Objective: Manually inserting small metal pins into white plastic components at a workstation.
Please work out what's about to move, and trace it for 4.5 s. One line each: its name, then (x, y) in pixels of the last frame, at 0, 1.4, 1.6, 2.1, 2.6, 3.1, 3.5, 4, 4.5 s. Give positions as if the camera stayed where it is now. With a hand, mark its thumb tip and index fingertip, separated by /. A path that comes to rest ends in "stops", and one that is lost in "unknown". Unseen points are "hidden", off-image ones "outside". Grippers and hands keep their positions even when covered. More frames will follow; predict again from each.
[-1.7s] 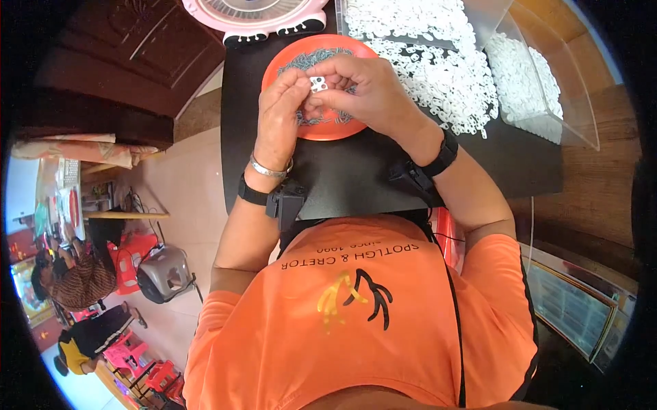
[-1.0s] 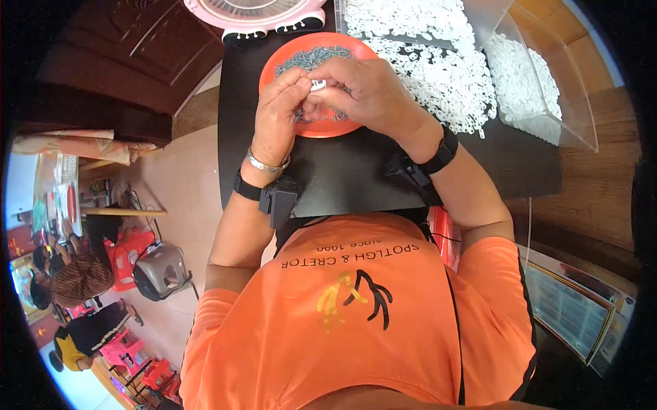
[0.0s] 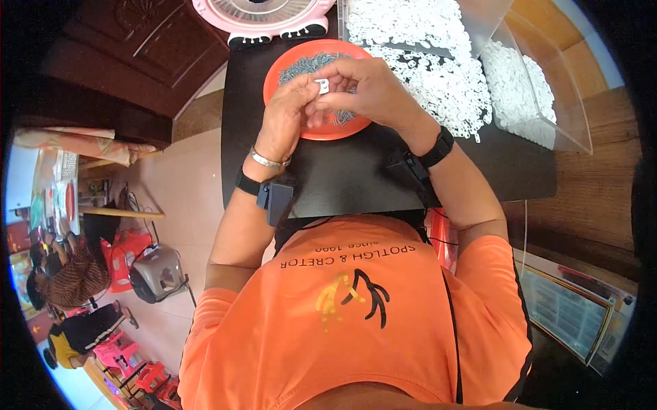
white plastic cover piece: (322, 85) (318, 87) (313, 80) (312, 78) (296, 72) (305, 74) (312, 76) (303, 73) (307, 73)
white plastic base piece: (323, 90) (318, 89) (313, 85) (312, 87) (310, 92) (307, 98) (305, 102) (313, 89) (312, 91)
left hand: (315, 83)/(323, 96) (304, 83)/(314, 98) (302, 79)/(313, 92) (303, 80)/(311, 92) (283, 74)/(295, 83) (294, 74)/(304, 86) stops
right hand: (323, 101)/(315, 82) (319, 94)/(315, 82) (319, 90)/(322, 82) (317, 88)/(322, 91) (316, 92)/(319, 98) (315, 97)/(317, 103) (314, 101)/(316, 107) (322, 90)/(325, 96) (320, 91)/(324, 97)

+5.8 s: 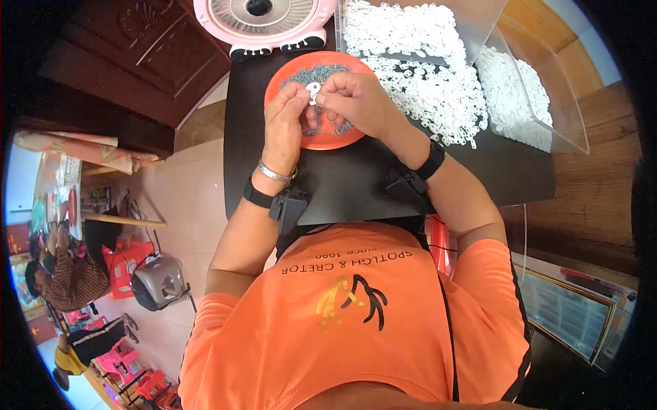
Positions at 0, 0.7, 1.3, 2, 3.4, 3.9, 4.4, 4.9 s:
white plastic cover piece: (313, 88) (314, 88) (309, 89) (318, 95) (311, 93) (315, 98) (478, 16) hidden
white plastic base piece: (313, 100) (314, 98) (309, 97) (319, 102) (312, 98) (314, 100) (477, 18) hidden
right hand: (321, 99)/(324, 107) (321, 97)/(326, 106) (317, 98)/(318, 91) (318, 111)/(312, 91) (313, 110)/(307, 88) (314, 107)/(312, 99) (476, 28)/(477, 15) (421, 82)/(420, 73)

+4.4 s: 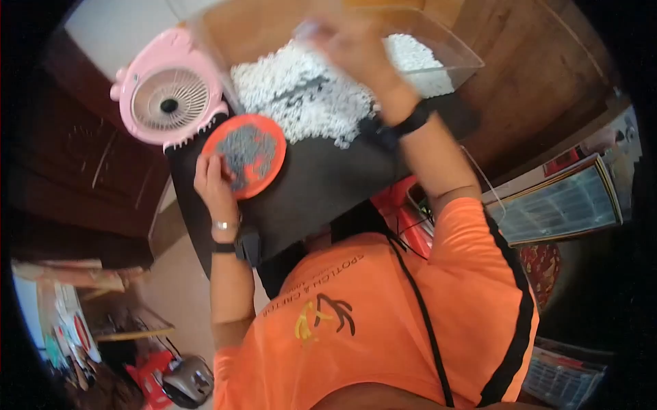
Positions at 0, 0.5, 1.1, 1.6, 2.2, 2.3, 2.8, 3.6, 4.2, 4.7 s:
white plastic base piece: hidden hidden hidden hidden (249, 140) (235, 147) (230, 152) (231, 152) (231, 153) (221, 153)
left hand: (213, 155)/(222, 161) (220, 151)/(229, 155) (224, 151)/(232, 156) (226, 150)/(234, 155) (230, 150)/(240, 154) (227, 150)/(238, 155) (222, 151)/(229, 156) (227, 153)/(234, 159) stops
right hand: (307, 40)/(305, 29) (309, 104)/(306, 96) (302, 103)/(304, 102) (295, 135)/(300, 132) (254, 140)/(254, 136) (238, 146)/(237, 143) (235, 156)/(226, 149) (236, 148)/(230, 146) (235, 153)/(228, 146) (236, 155)/(228, 149)

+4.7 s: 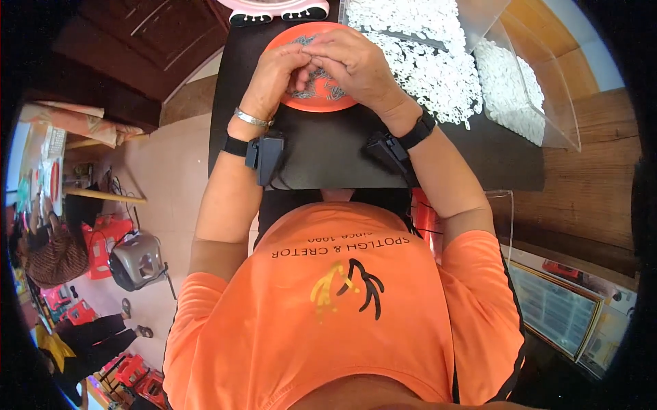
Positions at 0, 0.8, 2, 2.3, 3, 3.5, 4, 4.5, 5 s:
white plastic base piece: (301, 50) (284, 42) (315, 55) (317, 57) (316, 58) (311, 54) (297, 51) (306, 48) (322, 45)
left hand: (304, 54)/(311, 67) (280, 42)/(288, 52) (312, 56)/(317, 70) (313, 57)/(314, 73) (313, 61)/(314, 74) (312, 63)/(314, 74) (296, 53)/(298, 64) (303, 51)/(299, 60) (318, 48)/(320, 48)
right hand: (318, 61)/(313, 50) (313, 80)/(315, 77) (321, 47)/(318, 53) (321, 48)/(320, 55) (320, 51)/(322, 61) (320, 54)/(323, 61) (374, 35)/(377, 32) (384, 44)/(382, 40) (407, 53)/(406, 46)

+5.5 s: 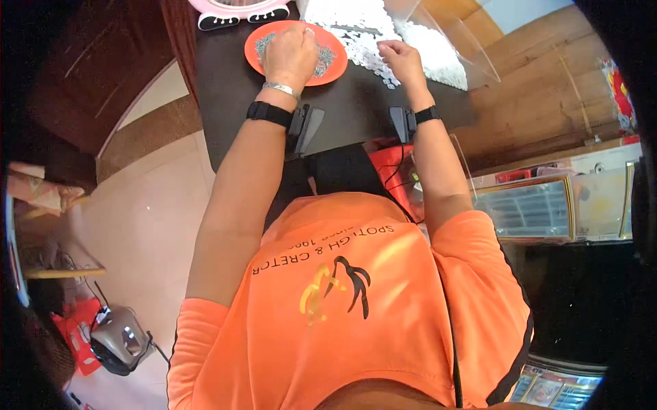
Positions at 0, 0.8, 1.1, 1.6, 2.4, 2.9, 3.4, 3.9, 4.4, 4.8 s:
white plastic base piece: (308, 31) (298, 34) (297, 34) (297, 36) (303, 45) stops
white plastic cover piece: hidden (323, 20) (301, 35) (298, 42) (306, 35) (303, 39) (307, 36) (306, 38) stops
left hand: (309, 33)/(303, 34) (294, 37)/(299, 49) (296, 35)/(305, 44) (291, 33)/(300, 43) (301, 47)/(306, 57) (304, 46)/(307, 58) (299, 47)/(304, 57) (300, 48)/(303, 58) (297, 46)/(301, 57) (298, 42)/(307, 51)
right hand: (379, 47)/(377, 45) (328, 22)/(319, 15) (312, 32)/(303, 28) (307, 43)/(298, 39) (316, 36)/(305, 30) (313, 40)/(303, 34) stops

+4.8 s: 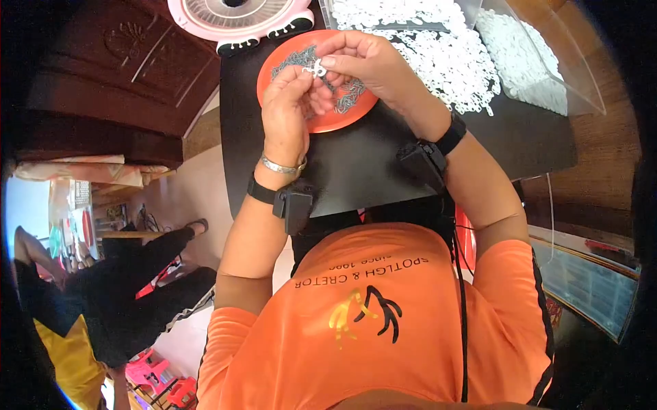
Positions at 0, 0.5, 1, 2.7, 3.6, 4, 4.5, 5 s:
white plastic base piece: (309, 71) (305, 71) (313, 73) (317, 79) (312, 82) (388, 32) hidden hidden
white plastic cover piece: (319, 68) (321, 55) (318, 61) (317, 72) (312, 80) (388, 30) hidden hidden
left hand: (304, 73)/(318, 81) (303, 72)/(310, 83) (311, 76)/(317, 90) (299, 70)/(315, 82) (299, 74)/(313, 88) (294, 71)/(307, 83) (297, 69)/(309, 79) (292, 68)/(305, 77)
right hand: (325, 63)/(313, 58) (328, 57)/(315, 49) (327, 58)/(315, 52) (318, 85)/(305, 64) (313, 88)/(311, 79) (355, 26)/(358, 8) (460, 8)/(464, 4) (412, 47)/(408, 46)

